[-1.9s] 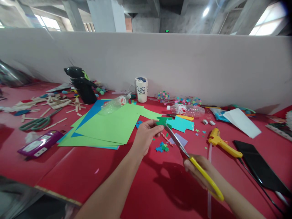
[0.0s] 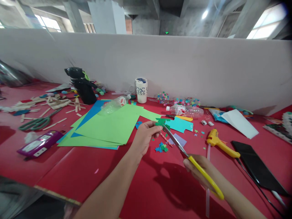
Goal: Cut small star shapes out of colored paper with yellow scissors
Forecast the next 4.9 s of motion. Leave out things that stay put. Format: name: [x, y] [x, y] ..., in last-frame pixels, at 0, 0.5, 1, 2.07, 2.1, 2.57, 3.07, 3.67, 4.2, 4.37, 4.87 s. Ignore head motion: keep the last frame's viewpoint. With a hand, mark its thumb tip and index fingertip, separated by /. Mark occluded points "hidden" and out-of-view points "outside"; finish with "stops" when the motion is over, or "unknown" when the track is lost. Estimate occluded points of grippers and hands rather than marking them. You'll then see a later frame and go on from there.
yellow-handled scissors: [191, 159] [191, 159] [192, 159] [190, 160] [190, 160] [190, 160] [199, 152] [205, 151] [190, 159] [191, 159] [194, 160]
small dark green paper piece: [161, 122] [161, 123] [163, 123] [166, 125] [167, 125] [166, 124] [172, 138] [185, 149] [159, 119] [164, 122] [168, 125]
left hand: [162, 127]/[160, 130] [163, 127]/[160, 130] [163, 126]/[161, 128] [167, 128]/[164, 132] [167, 128]/[164, 132] [166, 128]/[164, 132] [175, 140]/[174, 141] [185, 153]/[182, 156] [159, 122]/[156, 126] [163, 125]/[161, 128] [167, 128]/[165, 130]
right hand: [180, 161]/[191, 170] [179, 161]/[191, 170] [184, 161]/[188, 171] [183, 159]/[185, 172] [183, 159]/[185, 172] [182, 158]/[186, 172] [188, 153]/[190, 163] [188, 151]/[195, 162] [180, 164]/[187, 169] [182, 163]/[186, 170] [184, 164]/[189, 172]

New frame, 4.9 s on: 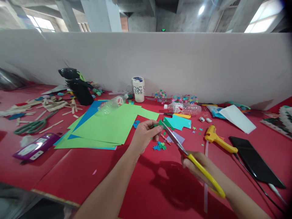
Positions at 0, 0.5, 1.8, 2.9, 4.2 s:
right hand: [180, 161]/[187, 169] [181, 159]/[186, 169] [180, 158]/[188, 168] [181, 157]/[184, 168] [179, 156]/[181, 168]

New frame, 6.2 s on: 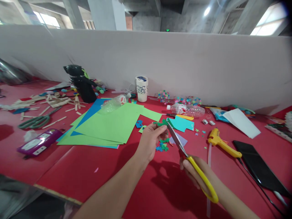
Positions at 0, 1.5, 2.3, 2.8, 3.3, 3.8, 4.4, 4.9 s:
left hand: [166, 126]/[166, 128] [163, 126]/[162, 127] [163, 126]/[160, 129] [162, 127]/[159, 129] [162, 125]/[160, 127] [163, 126]/[161, 128] stops
right hand: [183, 159]/[185, 170] [182, 160]/[190, 172] [182, 161]/[192, 173] [181, 161]/[192, 173] stops

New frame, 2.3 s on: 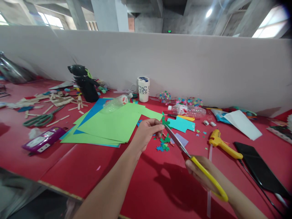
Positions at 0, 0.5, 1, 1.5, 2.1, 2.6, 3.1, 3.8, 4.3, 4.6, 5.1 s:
right hand: [183, 161]/[193, 173] [182, 161]/[193, 173] [184, 160]/[192, 172] [185, 158]/[194, 173] [184, 158]/[195, 172] [187, 160]/[194, 171] [184, 158]/[191, 172] [179, 159]/[185, 172] stops

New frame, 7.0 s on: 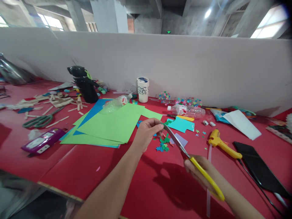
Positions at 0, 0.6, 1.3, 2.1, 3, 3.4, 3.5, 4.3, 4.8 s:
yellow-handled scissors: [192, 160] [192, 160] [192, 160] [189, 161] [190, 160] [189, 160] [189, 160] [197, 151] [199, 149]
left hand: [164, 125]/[163, 127] [163, 126]/[162, 127] [165, 126]/[163, 127] [166, 127]/[165, 130] [166, 128]/[165, 130] [165, 127]/[164, 130] [165, 127]/[165, 129] [154, 129]/[154, 130] [162, 140]/[160, 145]
right hand: [181, 161]/[190, 172] [180, 162]/[191, 172] [183, 162]/[188, 171] [179, 160]/[182, 172] [180, 160]/[187, 171] [176, 161]/[185, 171] [176, 161]/[184, 172] [186, 149]/[193, 160] [187, 146]/[195, 157]

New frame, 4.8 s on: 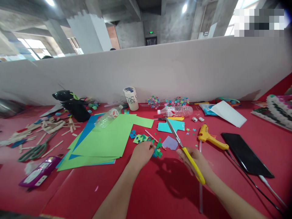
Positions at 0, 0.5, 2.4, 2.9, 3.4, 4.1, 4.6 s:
yellow-handled scissors: [186, 151] [186, 149] hidden [185, 139] [189, 141] [189, 145] [184, 153]
lavender paper piece: [170, 144] [170, 144] [173, 141] [172, 142] [171, 141] [170, 145] [150, 131]
dark green paper scraps: [156, 144] [154, 143] [147, 140] [147, 140] [147, 140] [147, 140] hidden
left hand: [154, 147]/[154, 152] [156, 146]/[155, 143] [165, 145]/[171, 137] [171, 148]/[171, 149] [172, 147]/[171, 148] [173, 149]/[171, 149] [154, 134]/[152, 135]

